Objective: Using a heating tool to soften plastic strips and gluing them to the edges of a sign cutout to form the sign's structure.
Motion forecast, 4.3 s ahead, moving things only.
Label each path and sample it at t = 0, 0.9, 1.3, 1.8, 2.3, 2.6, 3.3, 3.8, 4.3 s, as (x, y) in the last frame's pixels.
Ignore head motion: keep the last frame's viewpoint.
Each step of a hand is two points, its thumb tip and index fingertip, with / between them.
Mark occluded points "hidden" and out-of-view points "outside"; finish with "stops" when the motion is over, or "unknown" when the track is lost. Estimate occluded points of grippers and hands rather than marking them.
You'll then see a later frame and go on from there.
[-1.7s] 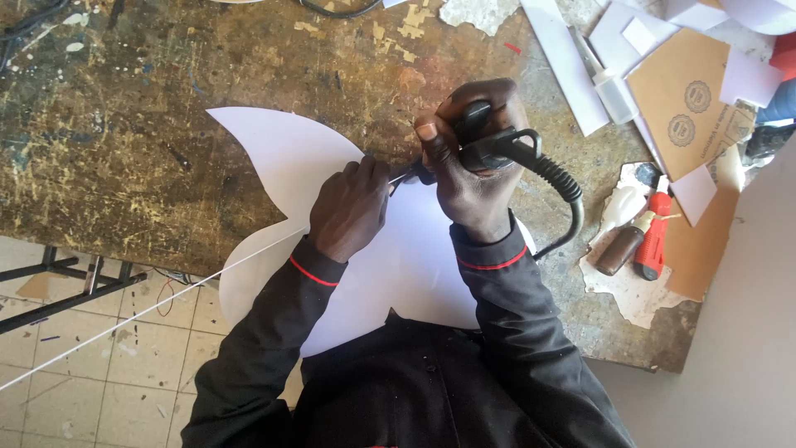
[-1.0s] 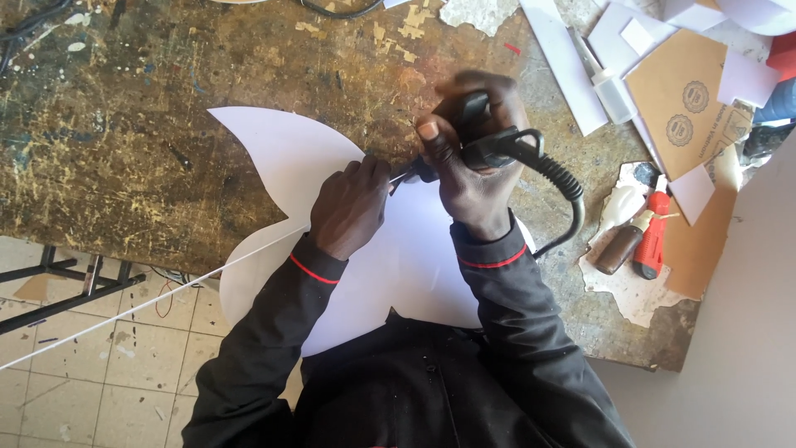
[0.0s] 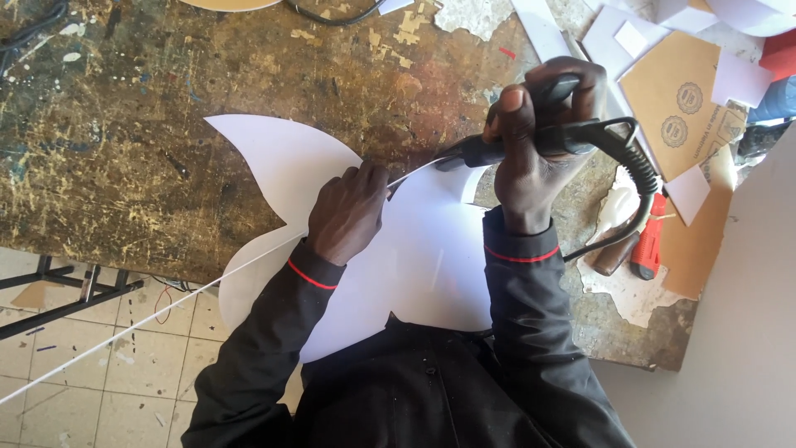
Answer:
black flat-iron heating tool: (529, 143) (459, 163) stops
right hand: (512, 90)/(534, 86) (418, 131)/(437, 124) (415, 133)/(436, 124) (417, 130)/(438, 121) (419, 129)/(443, 116) (417, 135)/(438, 119) (414, 144)/(444, 135) stops

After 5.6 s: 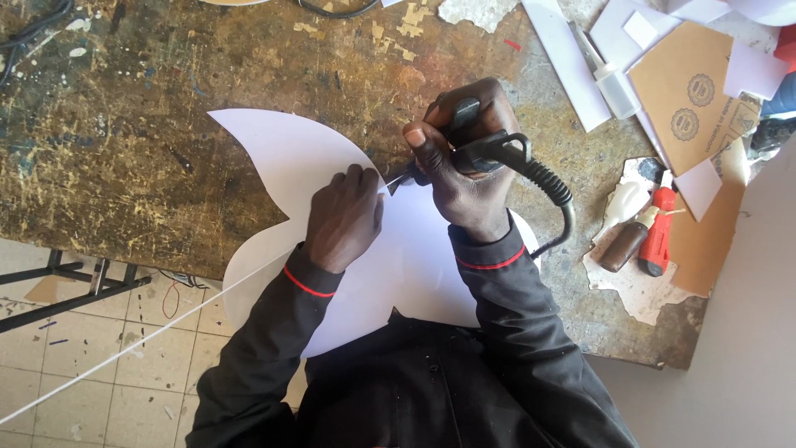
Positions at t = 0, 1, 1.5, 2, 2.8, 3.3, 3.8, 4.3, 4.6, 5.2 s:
black flat-iron heating tool: (461, 156) (461, 152) (461, 151) (458, 151) (461, 150) (485, 148) (508, 126) (479, 85) (467, 91) (482, 123)
long white plastic strip: (233, 286) (238, 282) (235, 264) (233, 268) (232, 271) (229, 265) (242, 265) (281, 244) (288, 233) (300, 229)
left hand: (376, 195)/(369, 188) (370, 197)/(375, 194) (365, 197)/(373, 194) (377, 193)/(372, 193) (374, 197)/(380, 187) (370, 196)/(378, 181) (364, 196)/(378, 190) (351, 202)/(375, 188) (357, 198)/(377, 180) (363, 201)/(376, 186)
right hand: (410, 124)/(441, 122) (405, 130)/(430, 119) (403, 129)/(420, 118) (407, 124)/(430, 117) (404, 131)/(426, 120) (450, 112)/(469, 53) (495, 86)/(511, 31) (496, 76)/(521, 37) (503, 93)/(541, 50) (523, 127)/(528, 134)

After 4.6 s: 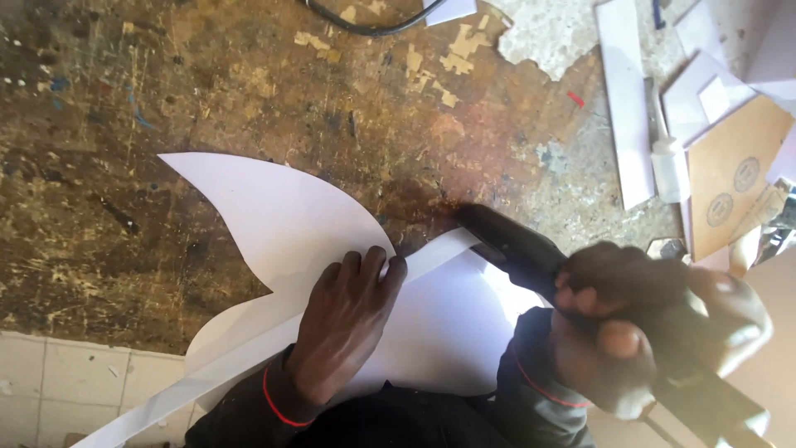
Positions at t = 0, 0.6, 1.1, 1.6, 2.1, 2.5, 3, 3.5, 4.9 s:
black flat-iron heating tool: (566, 284) (552, 272) (562, 281) (568, 278) (553, 283) (555, 286) (582, 297) (562, 281) (529, 277)
long white plastic strip: (274, 341) (288, 329) (292, 325) (294, 327) (295, 326) (293, 327) (293, 332) stops
right hand: (630, 328)/(708, 296) (630, 346)/(617, 320) (554, 345)/(630, 337) (543, 337)/(629, 330) (611, 329)/(632, 328) (613, 326)/(621, 336) (582, 334)/(642, 361) (618, 335)/(623, 342) (712, 367)/(564, 354)

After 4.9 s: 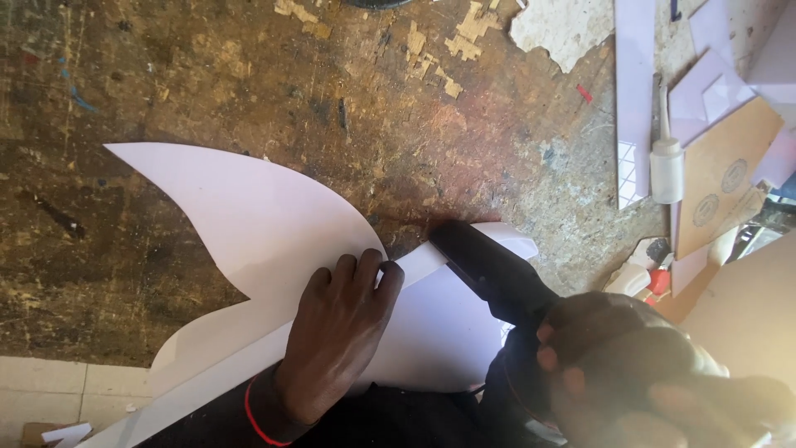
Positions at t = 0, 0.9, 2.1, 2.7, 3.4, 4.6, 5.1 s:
black flat-iron heating tool: (537, 305) (586, 326) (585, 346) (601, 380) (584, 344) (592, 348) (683, 393)
long white plastic strip: (267, 350) (254, 362) (213, 375) (206, 362) (198, 376) (203, 379) (244, 351)
left hand: (357, 288)/(379, 283) (359, 290)/(390, 270) (359, 281)/(382, 265) (359, 277)/(385, 258) (364, 281)/(393, 255) (368, 282)/(397, 260) (375, 275)/(389, 253)
right hand: (741, 427)/(572, 391) (656, 356)/(642, 339) (603, 398)/(626, 373) outside (585, 422)/(618, 395) (622, 424)/(659, 369) outside

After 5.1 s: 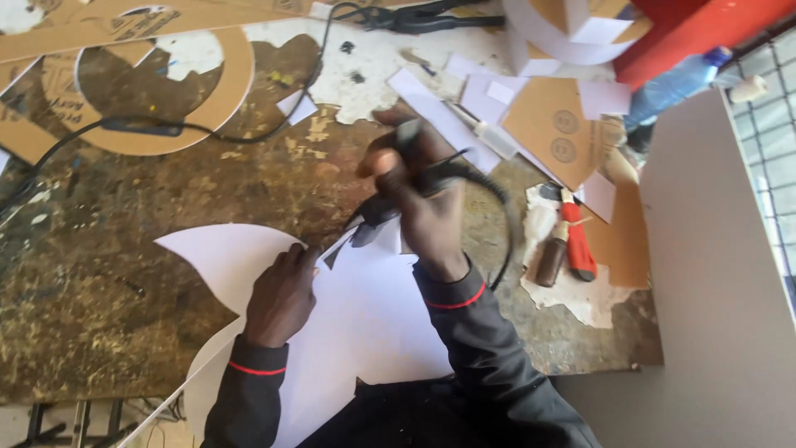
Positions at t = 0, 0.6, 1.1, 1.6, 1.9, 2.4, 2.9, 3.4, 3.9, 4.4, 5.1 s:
black flat-iron heating tool: (404, 189) (455, 155) stops
long white plastic strip: (230, 339) (228, 347) (235, 341) (240, 303) (246, 302) (250, 298) (252, 298) (252, 296) (251, 292) (251, 308) (238, 346)
right hand: (382, 152)/(383, 112) (507, 168)/(488, 166) (387, 235)/(408, 203) (351, 262)/(353, 246) (352, 264)/(354, 248) (357, 268)/(363, 247) (361, 273)/(369, 243) (363, 273)/(373, 245) (358, 269)/(371, 234) (356, 256)/(350, 249) (557, 231)/(541, 213)

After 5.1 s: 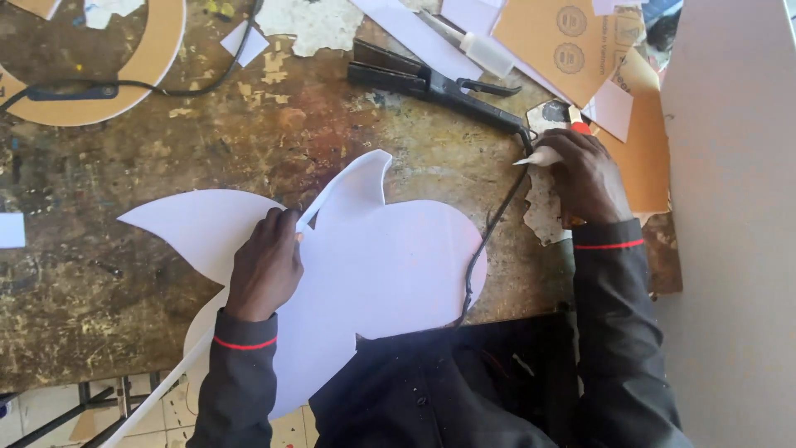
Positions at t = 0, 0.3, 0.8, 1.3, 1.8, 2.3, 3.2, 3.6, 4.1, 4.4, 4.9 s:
long white plastic strip: (218, 321) (214, 330) (212, 328) (216, 328) (215, 331) (213, 333) (214, 332) (214, 329) (206, 335) stops
small white glue bottle: (547, 156) (472, 191) (369, 211) (364, 210) (361, 211) (359, 220) (375, 188) (365, 189) (405, 182) (400, 199) (373, 216)
right hand: (555, 162)/(537, 143) (468, 205)/(475, 170) (360, 215)/(365, 203) (364, 218)/(359, 208) (362, 221)/(357, 214) (359, 225)/(351, 218) (352, 193)/(358, 174) (343, 195)/(349, 179) (396, 187)/(414, 175) (382, 210)/(396, 188) (356, 234)/(365, 207)

